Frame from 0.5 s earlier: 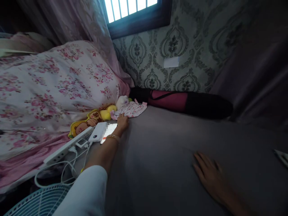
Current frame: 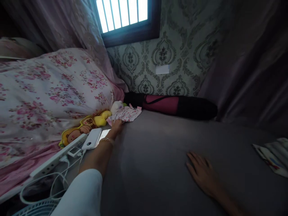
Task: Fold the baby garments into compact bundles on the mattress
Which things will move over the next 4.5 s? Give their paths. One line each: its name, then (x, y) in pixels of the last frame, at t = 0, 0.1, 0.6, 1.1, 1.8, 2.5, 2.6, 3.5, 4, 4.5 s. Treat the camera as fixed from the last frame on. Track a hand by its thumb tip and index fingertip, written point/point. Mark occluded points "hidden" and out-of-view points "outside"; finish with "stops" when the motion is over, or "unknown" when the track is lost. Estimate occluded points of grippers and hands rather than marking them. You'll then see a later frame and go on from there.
white and pink patterned baby shirt: (126, 114) (127, 114) (147, 132) (159, 152) (163, 166) (176, 177) (180, 178) (189, 143) (194, 136) (205, 149)
left hand: (123, 123)/(124, 123) (127, 123)/(128, 122) (162, 140)/(162, 140) (163, 156)/(169, 168) (154, 161)/(159, 162) (163, 179)/(171, 168) (165, 179)/(174, 170) (170, 118)/(167, 117) (176, 88)/(170, 92) (183, 101)/(175, 107)
right hand: (187, 165)/(187, 155) (187, 164)/(187, 154) (187, 164)/(186, 154) (184, 171)/(174, 159) (195, 205)/(189, 201) outside/(214, 207) outside/(221, 208) (254, 142)/(237, 136) (287, 97)/(271, 100) (278, 115)/(260, 118)

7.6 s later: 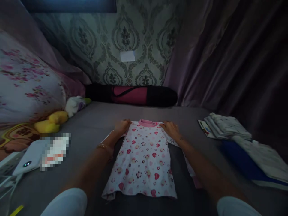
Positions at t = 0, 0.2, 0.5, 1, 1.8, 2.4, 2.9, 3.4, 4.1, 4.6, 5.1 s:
white and pink patterned baby shirt: (144, 157) (142, 153) (142, 151) (141, 146) (145, 143) (142, 144) (139, 144) (141, 145) (140, 147) (138, 145) (137, 144)
left hand: (131, 122)/(130, 124) (131, 120)/(129, 121) (131, 119)/(129, 120) (116, 125)/(115, 123) (161, 127)/(164, 125) (163, 129)/(163, 125) (162, 127)/(164, 126) (168, 128)/(166, 123) stops
right hand: (161, 124)/(163, 125) (159, 122)/(161, 122) (158, 121)/(160, 120) (186, 134)/(186, 136) (200, 148)/(197, 146) (209, 151)/(203, 149) (203, 147)/(204, 148) (207, 126)/(206, 126) (203, 134)/(201, 135) (169, 129)/(169, 125) (182, 134)/(187, 130)

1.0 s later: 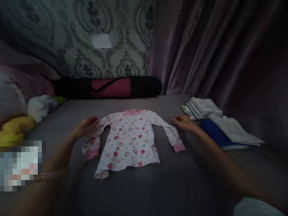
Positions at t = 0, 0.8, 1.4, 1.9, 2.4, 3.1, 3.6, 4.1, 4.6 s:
left hand: (100, 122)/(99, 120) (149, 117)/(152, 115) (151, 119)/(151, 115) (150, 117)/(152, 115) (155, 117)/(153, 113) (155, 117)/(151, 112) (154, 117)/(152, 112) (155, 118)/(151, 112) (153, 114)/(151, 112)
right hand: (172, 120)/(172, 122) (184, 130)/(182, 128) (192, 131)/(187, 131) (187, 129)/(187, 129) (189, 110)/(189, 110) (186, 117)/(185, 119) (156, 118)/(156, 114) (169, 121)/(173, 116) (177, 122)/(180, 117)

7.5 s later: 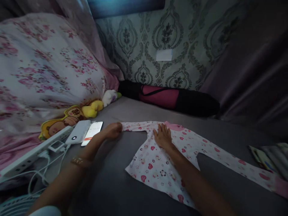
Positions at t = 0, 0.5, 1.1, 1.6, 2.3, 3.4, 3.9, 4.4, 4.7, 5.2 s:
white and pink patterned baby shirt: (165, 159) (166, 159) (165, 157) (165, 157) (163, 153) (166, 154) (166, 155) (168, 156) stops
left hand: (118, 130)/(121, 130) (118, 122)/(116, 122) (118, 111)/(119, 111) (122, 112)/(121, 111) (139, 139)/(136, 143) (147, 145)/(140, 144) (142, 153)/(133, 154) (141, 161)/(135, 157) (139, 163)/(131, 163) (132, 166)/(124, 165)
right hand: (155, 130)/(159, 125) (154, 127)/(153, 125) (148, 126)/(153, 121) (148, 127)/(152, 121) (162, 123)/(160, 121) (197, 162)/(198, 172) (201, 182)/(204, 188) (202, 195)/(199, 188) (202, 196)/(196, 191) (206, 209)/(198, 195)

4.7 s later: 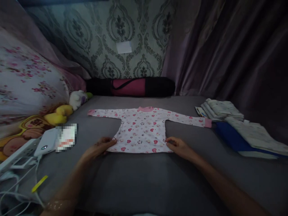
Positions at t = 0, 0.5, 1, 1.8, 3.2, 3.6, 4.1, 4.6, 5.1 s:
left hand: (118, 140)/(114, 145) (115, 146)/(108, 149) (142, 143)/(141, 133) (129, 149)/(130, 136) (147, 144)/(146, 133) (148, 144)/(147, 133) (148, 132)/(147, 133) (148, 132)/(147, 133) (164, 107)/(167, 115)
right hand: (167, 144)/(165, 144) (169, 150)/(165, 145) (148, 142)/(147, 132) (165, 156)/(157, 145) (189, 115)/(186, 117) (201, 114)/(198, 115) (211, 119)/(212, 120) (204, 119)/(203, 118) (187, 106)/(187, 102)

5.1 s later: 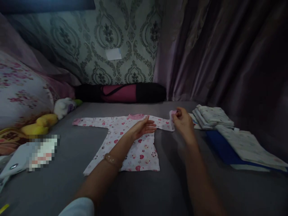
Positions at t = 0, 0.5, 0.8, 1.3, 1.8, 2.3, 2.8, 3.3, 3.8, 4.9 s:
white and pink patterned baby shirt: (131, 142) (132, 142) (133, 143) (130, 143) (130, 143) (135, 144) stops
left hand: (150, 116)/(154, 123) (155, 113)/(155, 110) (146, 104)/(148, 101) (127, 114)/(127, 113) (124, 122)/(125, 119) (121, 121)/(119, 118) (119, 119)/(120, 117) (117, 119)/(118, 116) (117, 122)/(120, 120) (133, 125)/(131, 120)
right hand: (174, 114)/(175, 109) (147, 130)/(143, 130) (150, 130)/(148, 129) (148, 134)/(149, 129) (148, 135)/(148, 131) (157, 123)/(156, 127) (153, 116)/(149, 116) (152, 117)/(150, 117) (153, 117)/(153, 116) (140, 123)/(147, 118)

